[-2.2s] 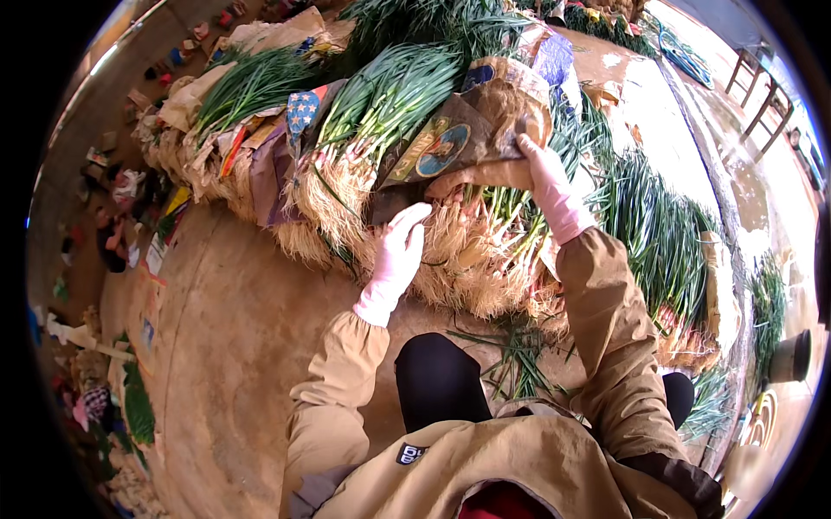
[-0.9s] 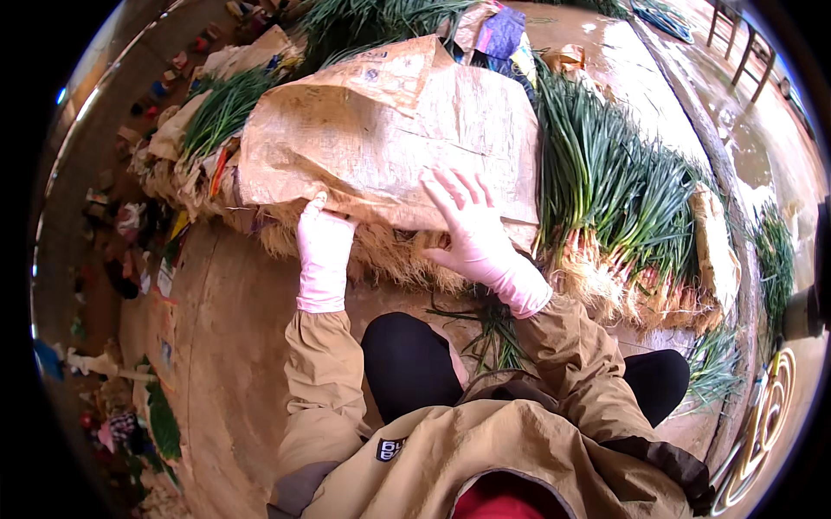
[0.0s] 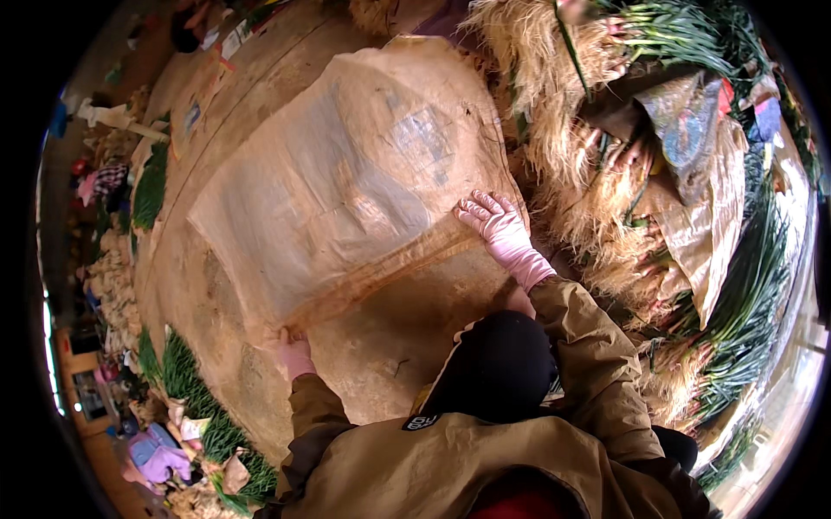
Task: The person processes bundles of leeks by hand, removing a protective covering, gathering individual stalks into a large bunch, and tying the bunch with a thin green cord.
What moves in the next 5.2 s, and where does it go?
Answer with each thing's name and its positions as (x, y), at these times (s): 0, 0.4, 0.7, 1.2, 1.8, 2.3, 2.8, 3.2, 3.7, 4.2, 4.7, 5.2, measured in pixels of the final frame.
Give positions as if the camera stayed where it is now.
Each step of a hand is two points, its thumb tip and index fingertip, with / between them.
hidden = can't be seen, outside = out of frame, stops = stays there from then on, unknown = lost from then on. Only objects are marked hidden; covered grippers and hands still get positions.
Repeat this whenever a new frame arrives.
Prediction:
beige woven sack: (353, 188) (407, 237) (408, 255) (550, 355) stops
bunch of green leeks: hidden hidden hidden hidden hidden hidden (719, 350) (689, 355) (674, 358) (682, 363) (674, 329) (675, 320)
left hand: (278, 329)/(281, 325) (364, 374)/(363, 370) (387, 336)/(389, 334) (427, 322)/(429, 320) (482, 350)/(485, 345) (690, 355)/(704, 342) (631, 387)/(633, 389) (652, 368)/(649, 374) (638, 379)/(630, 374) (642, 385)/(638, 402) (635, 372)/(630, 382) (644, 374)/(648, 369)
right hand: (482, 225)/(459, 211) (499, 258)/(491, 243) (475, 295)/(456, 272) (596, 500)/(597, 499) (590, 472)/(589, 471) (716, 346)/(745, 349) (695, 365)/(695, 356) (652, 386)/(673, 373) (663, 364)/(664, 366) (592, 413)/(593, 411) (672, 342)/(662, 338) (701, 357)/(694, 366)

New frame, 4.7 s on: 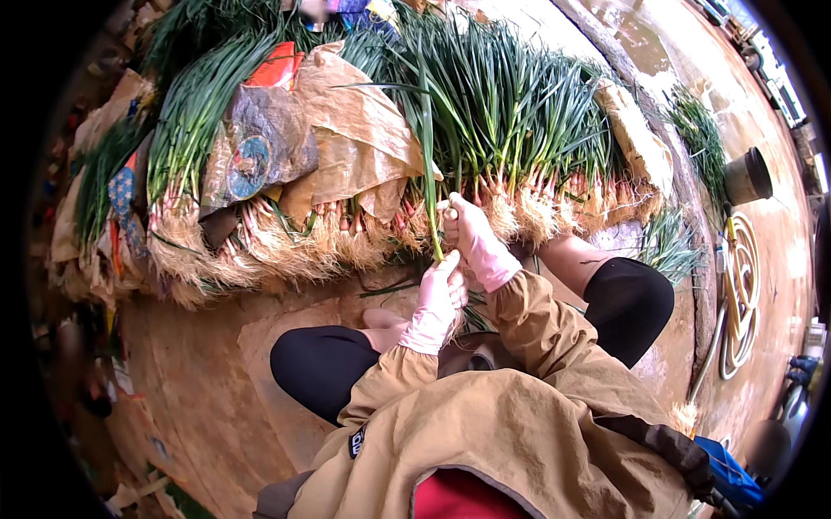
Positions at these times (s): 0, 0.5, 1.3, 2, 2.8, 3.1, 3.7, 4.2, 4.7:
bunch of green leeks: (430, 195) (421, 191) (439, 199) (395, 197) (412, 201) (406, 206) (409, 199) (405, 196) (420, 201)
left hand: (451, 254)/(457, 264) (456, 246)/(466, 233) (447, 259)/(467, 263) (426, 244)/(437, 230) (452, 255)/(468, 253) (442, 255)/(455, 261) (425, 242)/(449, 239) (449, 250)/(459, 238) (461, 250)/(469, 250)
right hand: (450, 197)/(438, 209) (497, 159)/(510, 167) (459, 202)/(443, 213) (472, 291)/(471, 294) (472, 176)/(437, 181) (429, 237)/(437, 240) (461, 277)/(466, 278) (540, 163)/(544, 170) (458, 226)/(452, 218)

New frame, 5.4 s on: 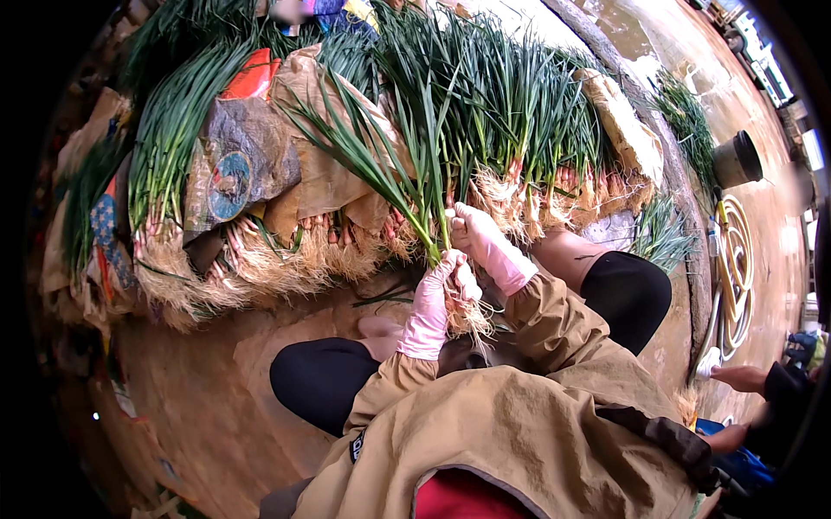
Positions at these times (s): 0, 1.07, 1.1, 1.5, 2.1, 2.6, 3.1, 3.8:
bunch of green leeks: (421, 208) (412, 209) (412, 210) (417, 214) (402, 204) (419, 213) (402, 200) (415, 213)
left hand: (447, 255)/(459, 261) (460, 261)/(466, 261) (459, 262)/(463, 263) (465, 259)/(463, 257) (451, 250)/(461, 243) (466, 253)/(469, 252) (432, 255)/(444, 244) (460, 261)/(464, 251)
right hand: (453, 203)/(446, 217) (455, 227)/(456, 232) (452, 230)/(454, 234) (463, 227)/(472, 239) (508, 163)/(520, 176) (466, 218)/(469, 228) (505, 205)/(518, 217) (473, 207)/(459, 211)

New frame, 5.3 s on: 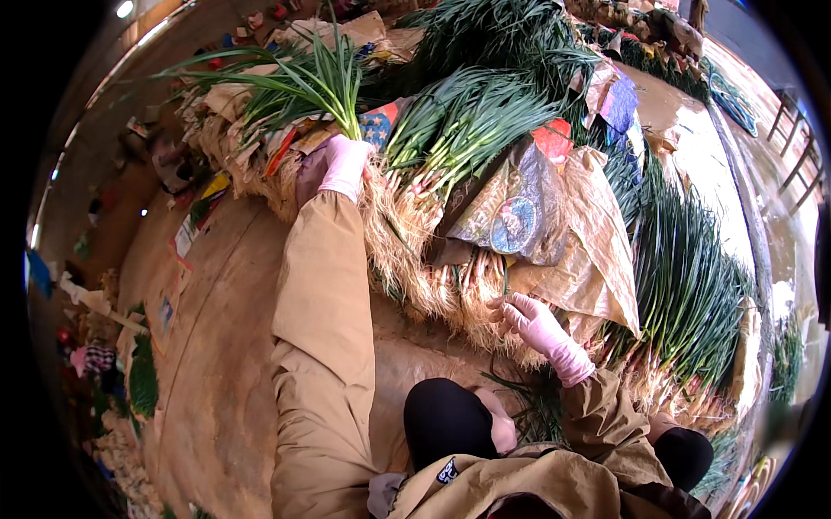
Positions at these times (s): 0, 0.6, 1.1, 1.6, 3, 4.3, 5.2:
dark printed fertilizer sack: (509, 210) (588, 187) (717, 285) (647, 227) (359, 434) (364, 424) (343, 428)
bunch of green leeks: (335, 101) (704, 168) (815, 284) outside (275, 515) (341, 408) (391, 358)
left hand: (374, 144)/(364, 149) (712, 201)/(716, 209) (807, 325)/(805, 329) outside outside (397, 430)/(397, 428) (420, 377)/(427, 384)
right hand: (504, 309)/(494, 307) (592, 279)/(564, 259) (652, 368)/(647, 354) (539, 380)/(603, 321) (424, 358)/(428, 324) (434, 372)/(440, 367) (494, 400)/(491, 385)

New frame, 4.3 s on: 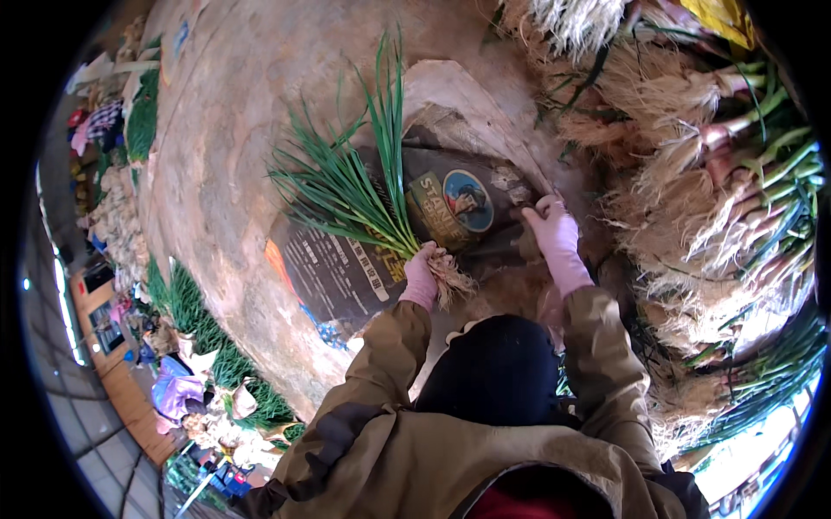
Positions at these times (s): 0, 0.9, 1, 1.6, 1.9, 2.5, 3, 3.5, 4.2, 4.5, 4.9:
dark printed fertilizer sack: (396, 234) (363, 247) stops
bunch of green leeks: (374, 218) (518, 214) (502, 234) stops
bunch of green leeks: hidden hidden hidden (770, 350) (759, 344) (757, 409) (741, 414) (709, 413) (725, 403) (717, 399) (704, 416)
left hand: (432, 248)/(432, 243) (509, 211)/(511, 224) (512, 217)/(514, 223) (744, 375)/(764, 313) (733, 360)/(745, 334) (738, 395)/(720, 400) (705, 459)/(702, 451) (665, 390)/(652, 404) (669, 399)/(669, 399) (684, 396)/(683, 408) (667, 406)/(664, 422)
right hand: (528, 213)/(538, 210) (591, 347)/(603, 330) (621, 391)/(640, 381) (703, 394)/(711, 387) (686, 405)/(694, 403) (679, 467)/(684, 440) (745, 387)/(748, 377) (659, 421)/(660, 406) (716, 394)/(715, 378) (731, 397)/(728, 369) (611, 390)/(614, 381)

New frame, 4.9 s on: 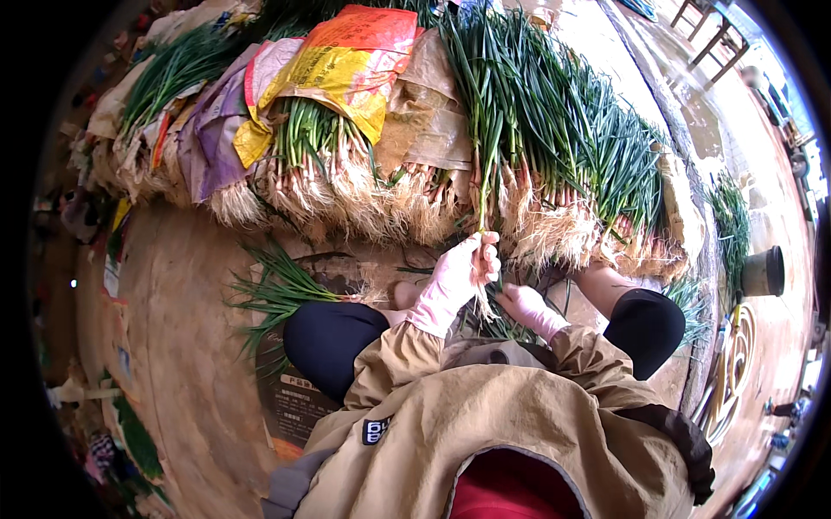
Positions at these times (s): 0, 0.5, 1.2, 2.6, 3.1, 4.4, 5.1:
bunch of green leeks: (484, 195) (483, 191) (439, 189) (463, 187) (428, 168) (447, 174) (458, 180)
left hand: (474, 233)/(496, 237) (473, 233)/(488, 246) (455, 219)/(465, 216) (458, 219)/(474, 219) (452, 200)/(460, 185) (450, 217)/(461, 224) (457, 214)/(473, 220)
right hand: (497, 288)/(502, 284) (481, 194)/(475, 202) (480, 203)/(491, 209) (477, 180)/(470, 188) (472, 173)/(484, 175) (456, 200)/(452, 205) (481, 178)/(471, 188)

